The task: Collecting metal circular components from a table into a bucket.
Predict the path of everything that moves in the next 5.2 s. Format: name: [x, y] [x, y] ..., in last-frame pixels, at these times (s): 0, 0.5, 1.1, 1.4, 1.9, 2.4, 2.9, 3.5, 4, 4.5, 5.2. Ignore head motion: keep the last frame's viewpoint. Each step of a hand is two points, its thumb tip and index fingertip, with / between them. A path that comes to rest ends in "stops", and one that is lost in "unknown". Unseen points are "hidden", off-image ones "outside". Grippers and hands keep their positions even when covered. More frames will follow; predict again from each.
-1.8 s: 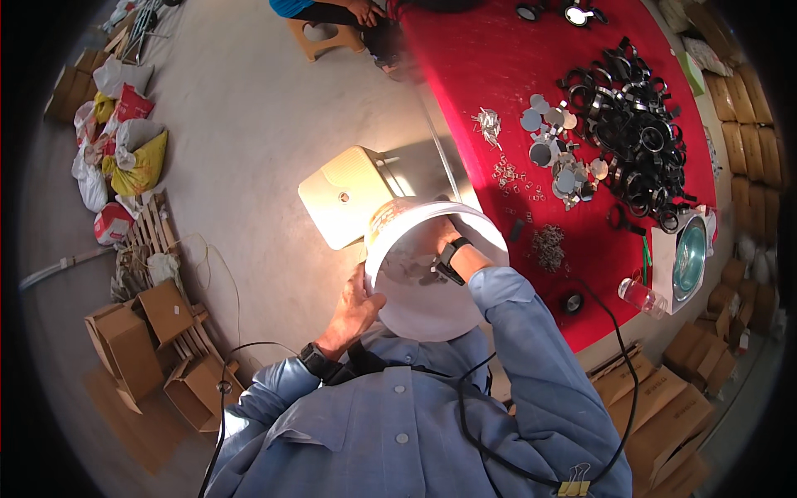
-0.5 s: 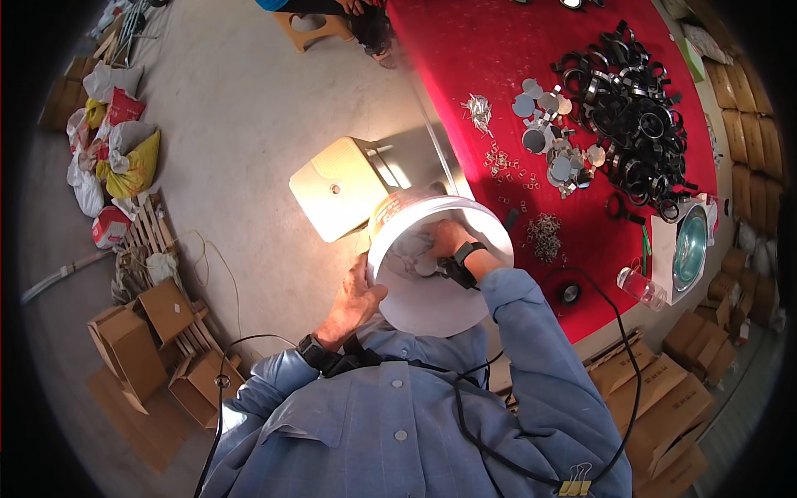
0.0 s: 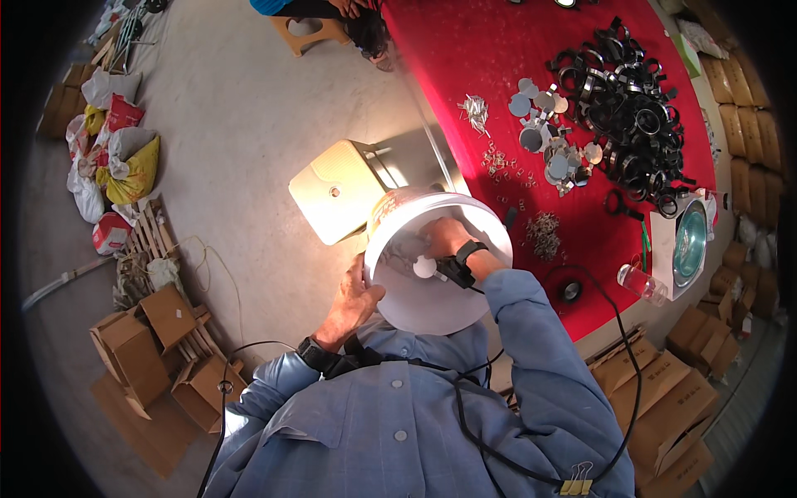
orange bucket with white interior: [436, 260] [435, 252] [438, 231] [440, 221] [438, 217] [432, 224] [444, 257] [433, 259] [428, 260] [436, 258] [435, 252]
handful of metal discs: hidden [436, 227] [473, 219] [537, 135] [537, 123] [531, 116] stops
left hand: [377, 290]/[373, 262] [376, 283]/[373, 257] [382, 268]/[380, 242] [382, 257]/[381, 233] [382, 254]/[379, 231] [381, 262]/[377, 237] [388, 290]/[384, 259] [371, 295]/[373, 262] [372, 295]/[371, 260] [377, 294]/[376, 259] [377, 289]/[375, 251]
right hand: [428, 256]/[420, 233] [437, 244]/[436, 226] [473, 221]/[467, 205] [545, 150]/[535, 140] [548, 118]/[549, 109] [555, 139]/[559, 134] [386, 244]/[388, 229] [407, 243]/[409, 240] [417, 239]/[430, 205] [426, 259]/[436, 229] [406, 259]/[409, 239]

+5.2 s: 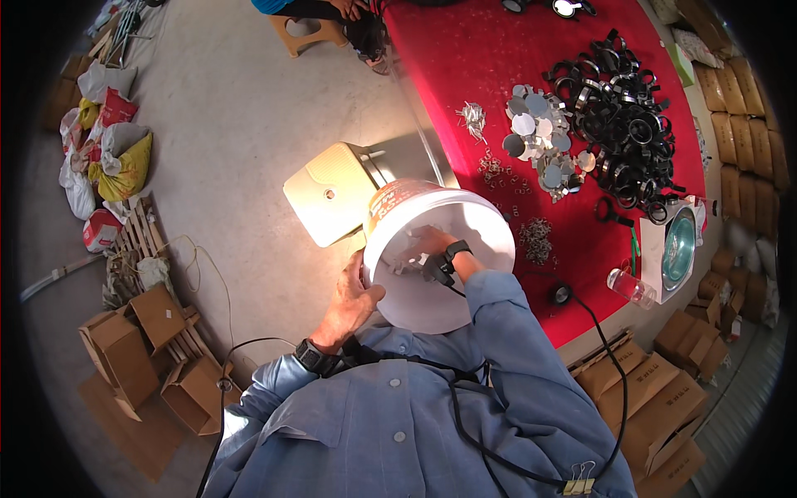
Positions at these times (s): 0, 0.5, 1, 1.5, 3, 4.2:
orange bucket with white interior: [436, 255] [434, 249] [431, 248] [421, 225] [434, 234] [433, 269]
handful of metal discs: hidden [404, 258] [404, 244] [433, 227] [576, 198] [576, 198]
left hand: [378, 291]/[376, 253] [378, 289]/[375, 248] [373, 283]/[371, 251] [363, 262]/[360, 241] [379, 272]/[374, 243] [375, 303]/[372, 256]
right hand: [403, 261]/[406, 241] [391, 255]/[389, 233] [395, 255]/[395, 238] [439, 242]/[432, 229] [563, 220]/[562, 210] [383, 250]/[405, 235]

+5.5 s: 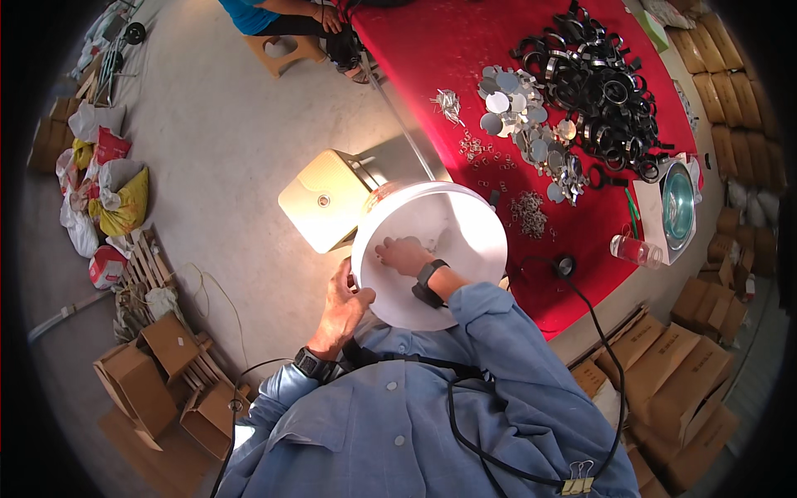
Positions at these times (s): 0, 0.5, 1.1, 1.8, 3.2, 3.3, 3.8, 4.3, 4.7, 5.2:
orange bucket with white interior: [428, 254] [425, 251] [419, 246] [419, 241] [422, 220] [429, 217] [428, 220] [427, 238] [415, 254] [404, 249]
handful of metal discs: [392, 249] [403, 244] [435, 225] [414, 241] [537, 144] [555, 146] [541, 152] stops
single metal disc with tab: hidden hidden hidden hidden [414, 237] [420, 234] [412, 232] [410, 246] [438, 221] [493, 171]
left hand: [370, 295]/[370, 262] [369, 293]/[366, 259] [366, 286]/[364, 252] [369, 283]/[364, 243] [370, 265]/[366, 240] [375, 262]/[370, 236] [375, 265]/[368, 237] [376, 280]/[368, 245] [363, 295]/[358, 261] [353, 295]/[350, 265]
right hand: [387, 261]/[384, 253] [401, 252]/[398, 242] [433, 236]/[433, 223] [416, 248]/[408, 234] [536, 141]/[532, 132] [553, 139]/[553, 134] [555, 144]/[554, 136] [421, 242]/[414, 236] [405, 251]/[405, 245] [505, 173]/[502, 164]

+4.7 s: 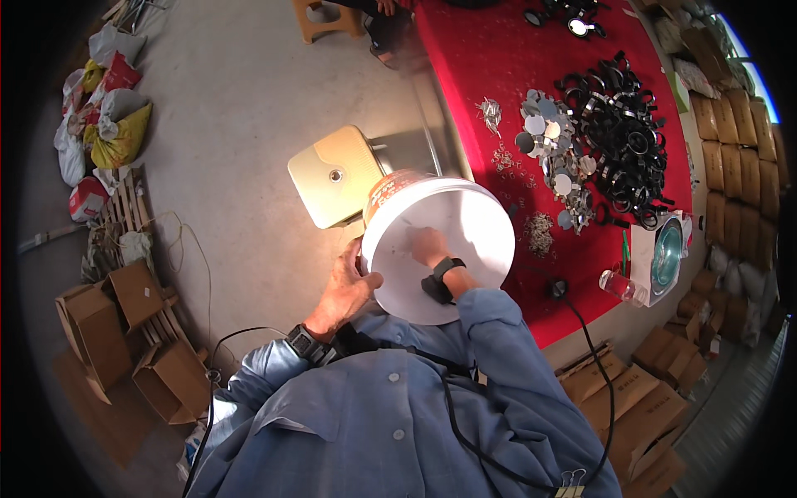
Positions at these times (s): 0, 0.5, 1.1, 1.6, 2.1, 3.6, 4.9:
orange bucket with white interior: [436, 247] [421, 241] [435, 230] [449, 242] [440, 250] [401, 233] [251, 227]
single metal disc with tab: [454, 220] [525, 185] hidden hidden hidden hidden hidden
left hand: [377, 278]/[375, 243] [363, 276]/[362, 246] [377, 267]/[374, 237] [393, 274]/[386, 238] [383, 280]/[382, 244] [346, 273]/[346, 247] [238, 288]/[244, 280]
right hand: [410, 243]/[410, 238] [536, 190]/[534, 181] [555, 181]/[554, 174] [440, 236]/[438, 239] [428, 242]/[426, 246] [512, 177]/[511, 173] [288, 265]/[293, 257]

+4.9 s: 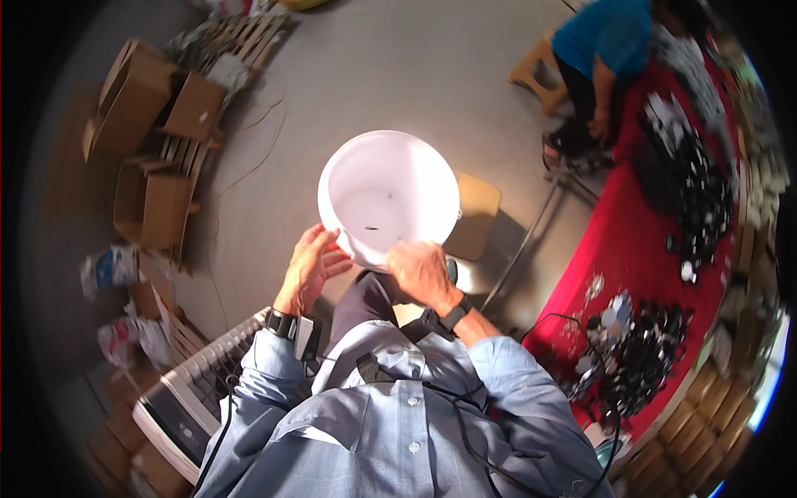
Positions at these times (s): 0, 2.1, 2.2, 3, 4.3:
orange bucket with white interior: [389, 200] [118, 242] [114, 247] [111, 313] [157, 346]
left hand: [331, 234]/[334, 228] [110, 305]/[117, 304] [111, 303]/[118, 301] [135, 322]/[139, 325] [159, 323]/[166, 325]
right hand: [389, 260]/[398, 258] [127, 189]/[132, 194] [120, 198]/[126, 203] [118, 289]/[113, 289] [162, 327]/[163, 320]

